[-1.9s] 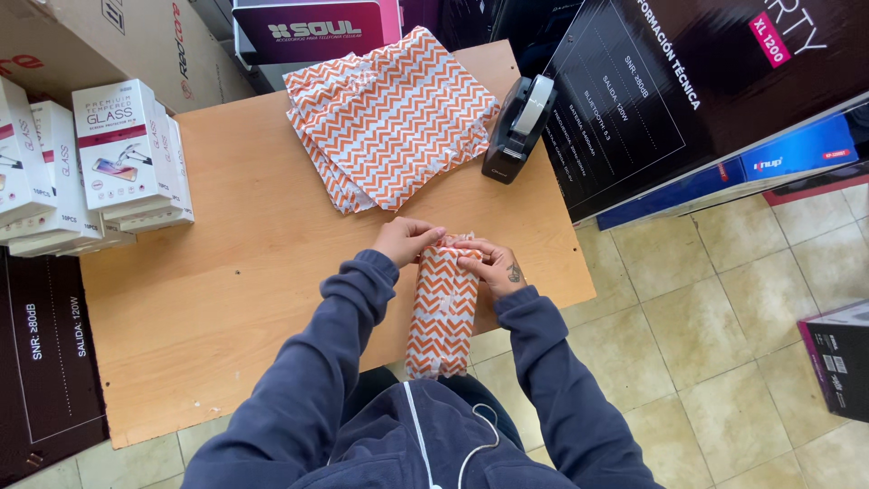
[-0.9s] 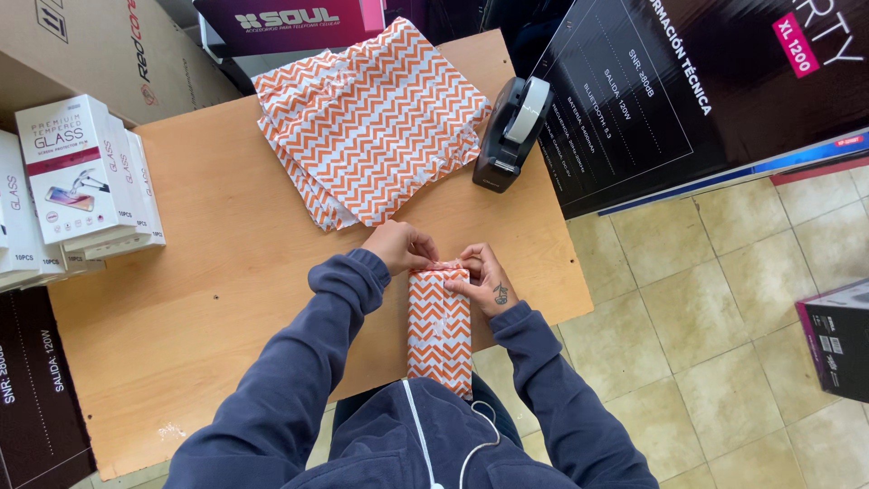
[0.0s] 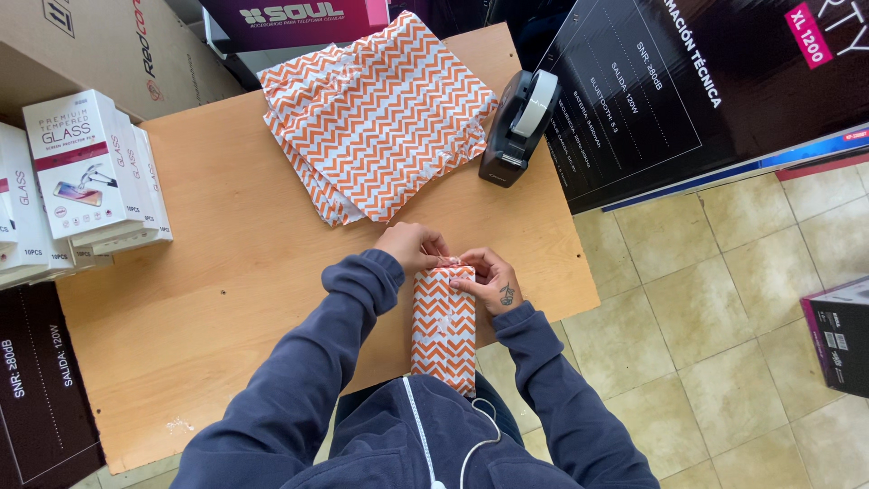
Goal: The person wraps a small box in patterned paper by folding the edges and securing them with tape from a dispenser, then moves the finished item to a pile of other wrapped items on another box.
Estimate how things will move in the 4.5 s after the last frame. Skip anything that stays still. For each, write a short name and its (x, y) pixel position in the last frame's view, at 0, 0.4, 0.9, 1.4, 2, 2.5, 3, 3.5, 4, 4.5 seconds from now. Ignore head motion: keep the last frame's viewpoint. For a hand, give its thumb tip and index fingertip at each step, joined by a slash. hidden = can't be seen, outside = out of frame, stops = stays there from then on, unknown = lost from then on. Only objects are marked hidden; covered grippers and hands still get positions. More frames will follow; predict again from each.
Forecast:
small box wrapped in orange chevron paper: (444, 327) (443, 325) (443, 326) (442, 325) (446, 317) (445, 319) (417, 357) (484, 338) (555, 276) (579, 251)
left hand: (439, 262)/(445, 256) (459, 259)/(456, 249) (448, 257)/(456, 247) (440, 255)/(444, 247) (448, 276)/(447, 268) (437, 327)/(428, 322) (415, 362)/(418, 345) (475, 355)/(472, 343) (531, 228)/(538, 202) (499, 163)/(496, 169)
right hand: (447, 283)/(461, 254) (448, 282)/(460, 251) (450, 280)/(458, 261) (449, 279)/(457, 260) (458, 276)/(462, 259) (464, 316)/(468, 315) (434, 364)/(442, 356) (496, 354)/(520, 311) (583, 289)/(603, 273) (612, 260)/(636, 240)

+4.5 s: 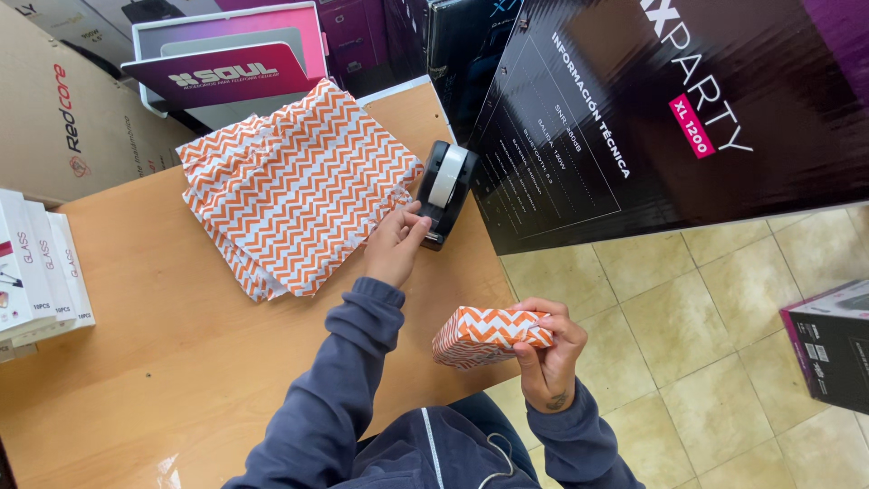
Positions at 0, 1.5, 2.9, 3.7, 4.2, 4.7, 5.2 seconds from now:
small box wrapped in orange chevron paper: (489, 334) (436, 331) (355, 433) (337, 371) (356, 359) (361, 370) (351, 373)
left hand: (427, 225)/(425, 230) (433, 347)/(401, 326) (376, 413)/(370, 402) (275, 318)/(277, 294) (338, 360)/(247, 286) (358, 412)/(325, 312) (348, 380)/(343, 360)
right hand: (521, 344)/(544, 323) (448, 336)/(491, 317) (412, 385)/(453, 330) (447, 367)/(475, 306) (415, 369)/(459, 313) (381, 387)/(399, 319) (368, 381)/(378, 350)

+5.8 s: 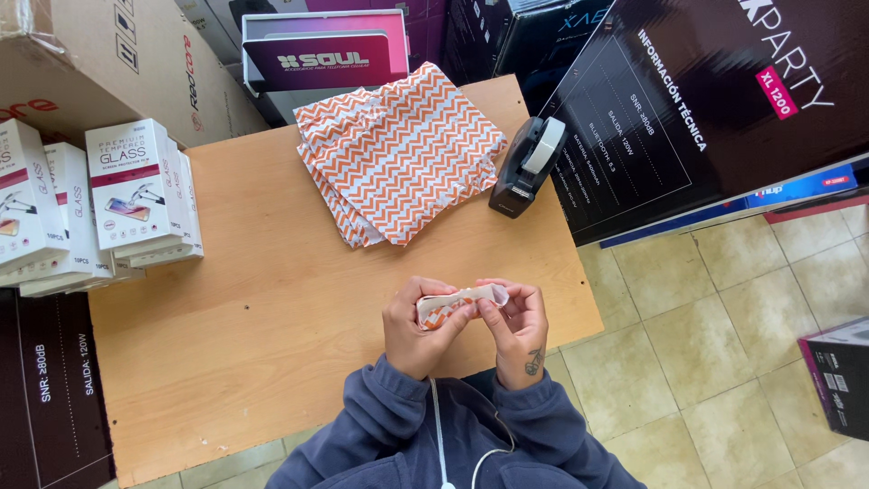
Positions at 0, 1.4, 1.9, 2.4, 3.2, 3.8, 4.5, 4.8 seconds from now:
small box wrapped in orange chevron paper: (459, 306) (454, 310) (459, 306) (451, 323) (456, 325) (500, 306) (553, 274) (567, 279)
left hand: (474, 309)/(451, 296) (441, 287)/(439, 274) (432, 285)/(426, 287) (437, 310)/(437, 300) (444, 311)/(446, 298) (488, 298)/(497, 293) (552, 263)/(555, 267) (552, 276)/(575, 248)
right hand: (482, 300)/(502, 289) (465, 326)/(458, 304) (465, 321)/(452, 301) (472, 331)/(457, 310) (483, 325)/(499, 302) (505, 312)/(524, 299) (544, 288)/(564, 280) (565, 282)/(583, 275)

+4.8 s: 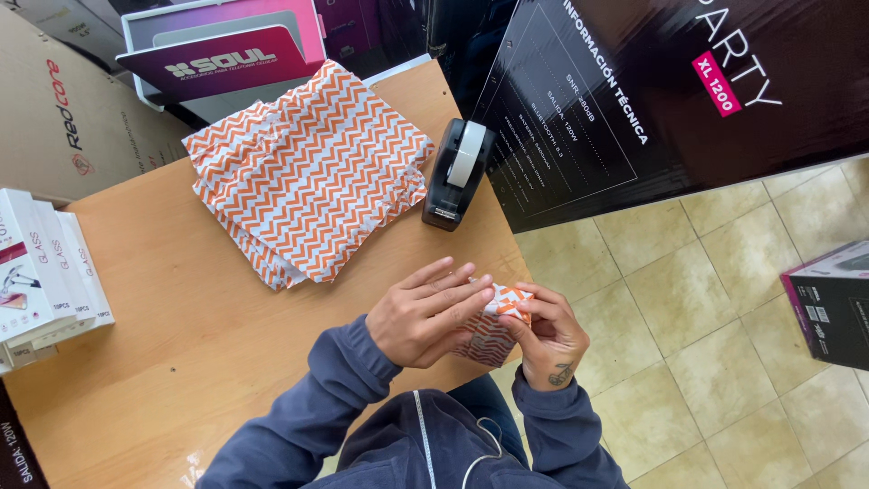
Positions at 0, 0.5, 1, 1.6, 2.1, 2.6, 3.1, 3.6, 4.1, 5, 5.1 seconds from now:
small box wrapped in orange chevron paper: (494, 322) (500, 295) (503, 291) (502, 290) (478, 294) (468, 302) (429, 341) (445, 334) (485, 323) (486, 314) (479, 312)
left hand: (468, 334)/(493, 295) (451, 198)/(444, 203) (442, 215)/(438, 224) (426, 230)/(413, 231) (443, 280)/(410, 252) (431, 294)/(397, 282) (421, 358)/(413, 333) (411, 301)/(416, 237) (452, 195)/(449, 203) (420, 268)/(408, 266) (419, 288)/(405, 285)
right hand: (500, 314)/(519, 304) (510, 310)/(531, 303) (517, 306)/(537, 299) (511, 309)/(533, 301) (469, 318)/(485, 318) (446, 336)/(456, 344) (441, 364)/(464, 345) (456, 356)/(478, 340) (491, 346)/(520, 337) (492, 338)/(520, 329) (485, 335)/(512, 325)

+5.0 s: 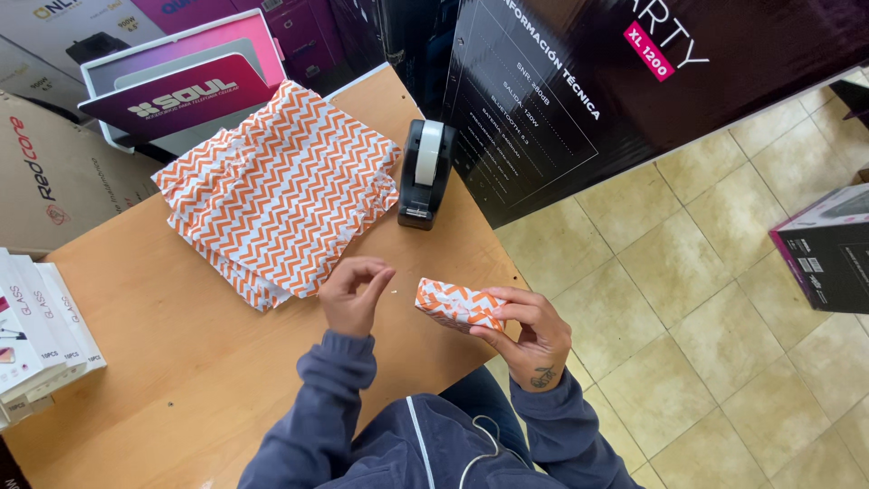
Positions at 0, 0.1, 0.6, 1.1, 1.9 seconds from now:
small box wrapped in orange chevron paper: (460, 306) (454, 305) (430, 311) (417, 318) (404, 327)
left hand: (397, 271)/(384, 270) (396, 290)/(382, 290) (425, 334)/(416, 328) (423, 351)/(381, 287) (408, 344)/(376, 293)
right hand: (470, 328)/(495, 315) (462, 326)/(487, 313) (436, 327)/(457, 320) (424, 335)/(437, 331) (405, 346)/(423, 331)

